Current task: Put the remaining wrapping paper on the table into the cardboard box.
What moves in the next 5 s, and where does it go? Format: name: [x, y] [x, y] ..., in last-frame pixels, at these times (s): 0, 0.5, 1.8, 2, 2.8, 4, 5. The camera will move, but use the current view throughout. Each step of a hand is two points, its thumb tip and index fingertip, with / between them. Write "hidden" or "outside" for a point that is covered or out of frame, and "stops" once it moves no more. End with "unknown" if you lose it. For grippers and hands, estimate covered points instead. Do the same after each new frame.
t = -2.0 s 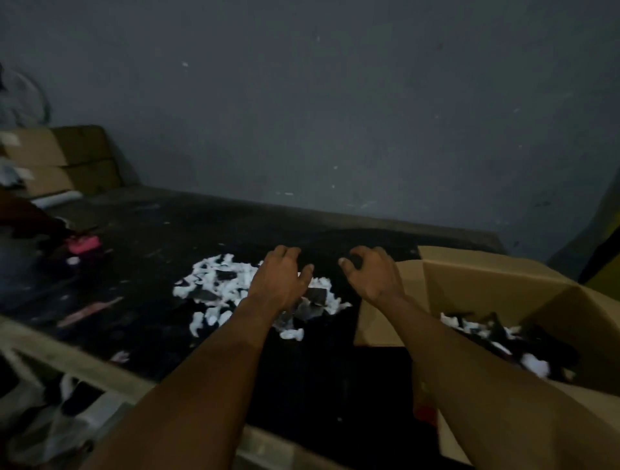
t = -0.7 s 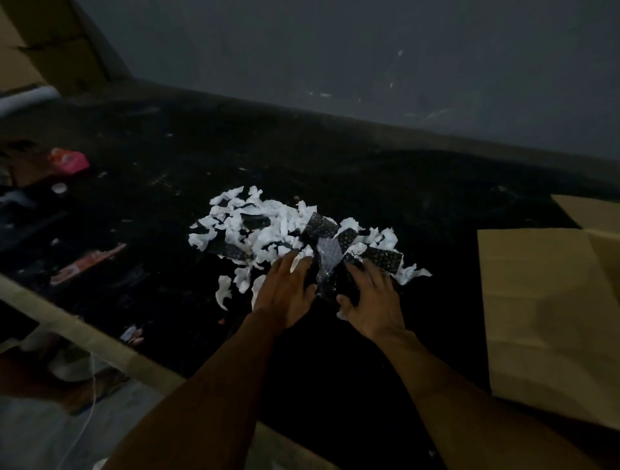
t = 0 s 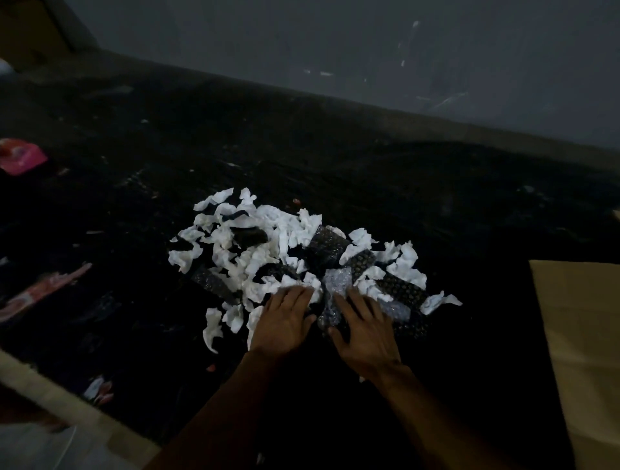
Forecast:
grey bubble wrap with paper scraps: [337, 286] [340, 315] [391, 247] [418, 235] outside outside outside
handful of black wrap and white paper: [288, 289] [291, 299] [314, 213] [312, 199] outside outside outside
left hand: [314, 314]/[309, 294] [317, 312]/[308, 306] [322, 217]/[312, 219] [323, 210]/[340, 180] outside outside outside
right hand: [329, 324]/[336, 289] [331, 321]/[340, 306] [388, 212]/[394, 209] [421, 195]/[430, 188] outside outside outside

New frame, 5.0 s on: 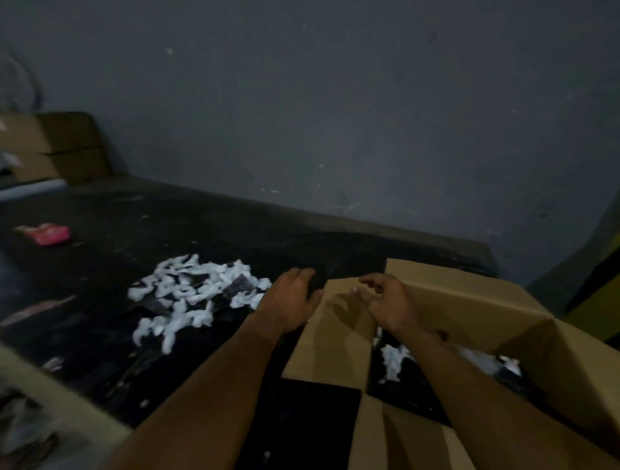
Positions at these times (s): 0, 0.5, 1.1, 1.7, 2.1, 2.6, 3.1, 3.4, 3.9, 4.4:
handful of white paper and black wrap scraps: hidden hidden hidden [260, 296] [275, 297] [278, 316] [268, 292] [256, 291] [241, 363] [240, 380]
wad of white paper and black bubble wrap: hidden hidden [251, 301] [275, 298] [292, 308] [300, 309] [301, 296] [303, 304] [287, 365] [280, 375]
left hand: [322, 287]/[312, 264] [183, 282]/[181, 261] [205, 300]/[207, 280] [243, 291]/[260, 276] [261, 296]/[286, 281] [281, 291]/[283, 293] [275, 263]/[266, 273] [255, 267]/[249, 274] [237, 340]/[243, 336] [238, 385]/[237, 360]
right hand: [354, 285]/[358, 278] [221, 290]/[235, 282] [243, 308]/[258, 300] [265, 302]/[285, 291] [271, 312]/[283, 308] [296, 313]/[300, 303] [302, 293]/[303, 297] [299, 297]/[296, 305] [272, 358]/[278, 362] [263, 364]/[274, 367]

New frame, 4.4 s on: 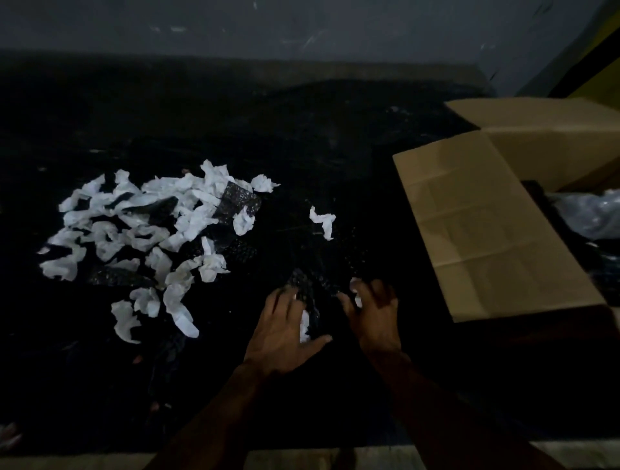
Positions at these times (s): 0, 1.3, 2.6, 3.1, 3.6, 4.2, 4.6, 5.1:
handful of white paper and black wrap scraps: [301, 315] [288, 245] [613, 89] [584, 144] [525, 217] [525, 217] [525, 217] hidden
wad of white paper and black bubble wrap: [358, 295] [334, 243] outside outside [584, 198] [584, 198] [584, 198] hidden
left hand: [326, 331]/[301, 300] [299, 242]/[290, 236] outside outside outside/[601, 110] [548, 135]/[507, 130] [315, 189]/[292, 184] [15, 342]/[35, 317]
right hand: [342, 295]/[351, 289] [324, 239]/[330, 240] outside outside outside [565, 122]/[543, 132] [381, 157]/[379, 169] [161, 287]/[179, 278]

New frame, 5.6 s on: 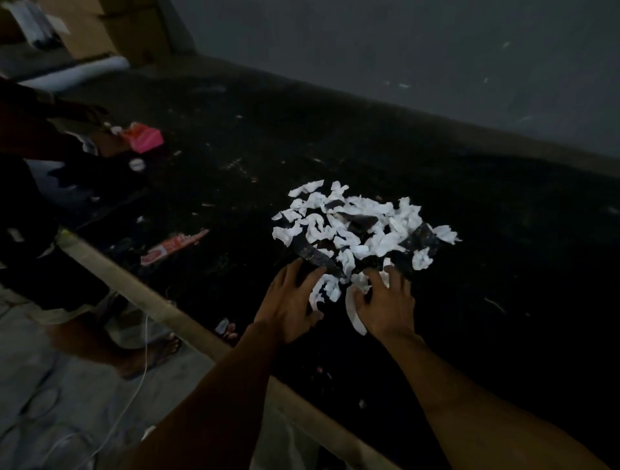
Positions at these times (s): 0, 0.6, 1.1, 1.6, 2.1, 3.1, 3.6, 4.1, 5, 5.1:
handful of crumpled white paper: [325, 289] [319, 281] [307, 264] [300, 240] [304, 254] [295, 241] [304, 246] [304, 256] [410, 156] [439, 158]
handful of white paper strips: [356, 298] [354, 301] [350, 305] [326, 272] [330, 281] [348, 282] [343, 281] [350, 278] [496, 207] [543, 214]
left hand: [322, 314]/[322, 264] [319, 287]/[321, 268] [304, 263]/[312, 259] [301, 239]/[292, 248] [294, 255]/[310, 238] [305, 251]/[302, 224] [303, 252]/[298, 252] [311, 256]/[302, 256] [432, 165]/[439, 146] [466, 170]/[470, 148]
right hand: [355, 291]/[364, 274] [337, 287]/[356, 275] [348, 302]/[352, 292] [321, 258]/[337, 253] [332, 275]/[336, 261] [337, 269]/[351, 260] [332, 271]/[344, 274] [339, 267]/[347, 259] [471, 181]/[499, 183] [519, 188]/[548, 189]

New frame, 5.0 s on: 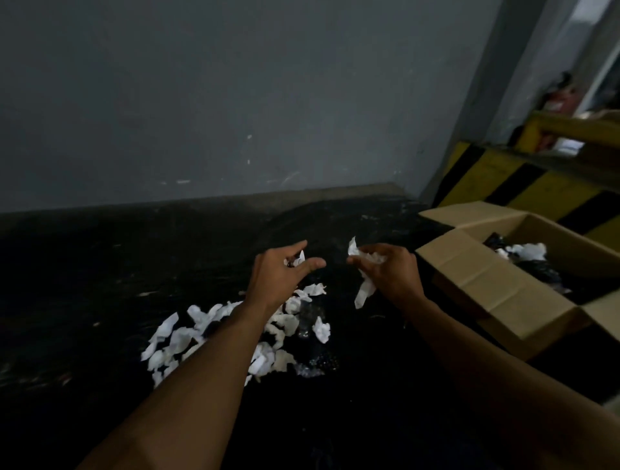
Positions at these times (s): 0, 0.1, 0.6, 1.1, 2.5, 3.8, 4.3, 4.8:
handful of crumpled white paper: [296, 260] [319, 253] [512, 235] [540, 209] [474, 242] [473, 278] [473, 278] hidden
handful of white paper strips: [364, 263] [386, 254] [554, 244] [579, 223] [490, 256] stops
left hand: [326, 262]/[308, 241] [353, 256]/[332, 235] [582, 243]/[534, 219] [599, 210]/[553, 196] [517, 226]/[509, 230] [560, 213]/[535, 202] [544, 246]/[509, 231] outside/[437, 459]
right hand: [350, 258]/[360, 248] [380, 249]/[387, 240] [595, 241]/[595, 241] [612, 216]/[612, 210] [534, 224]/[532, 229] [569, 206]/[552, 207] [548, 222]/[523, 215] [496, 372]/[461, 350]

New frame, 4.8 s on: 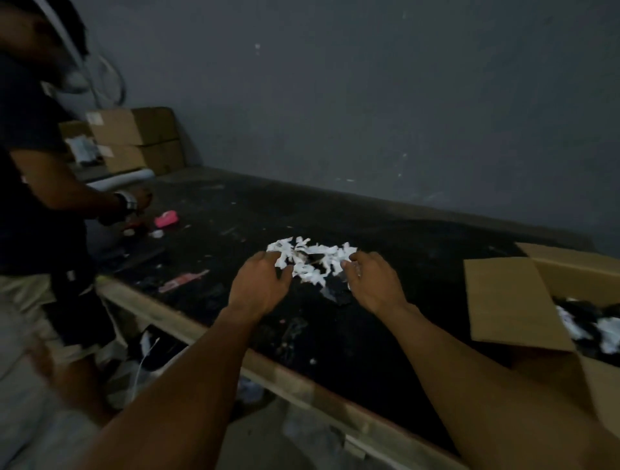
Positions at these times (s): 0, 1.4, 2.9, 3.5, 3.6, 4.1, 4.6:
bunch of white paper scraps: [281, 254] [275, 237] [277, 236] [276, 255] [275, 253] [288, 257] [289, 259]
bunch of white paper scraps: [312, 274] [290, 258] [285, 250] [288, 261] [288, 261] [290, 269] [294, 271]
left hand: [291, 266]/[280, 254] [273, 246]/[277, 238] [278, 245]/[284, 229] [282, 253]/[282, 250] [281, 252]/[279, 255] [281, 266]/[288, 255] [289, 268]/[297, 265]
right hand: [345, 262]/[351, 258] [290, 263]/[300, 261] [282, 258]/[293, 244] [282, 268]/[287, 272] [282, 267]/[288, 272] [285, 272]/[294, 274] [289, 277]/[295, 272]

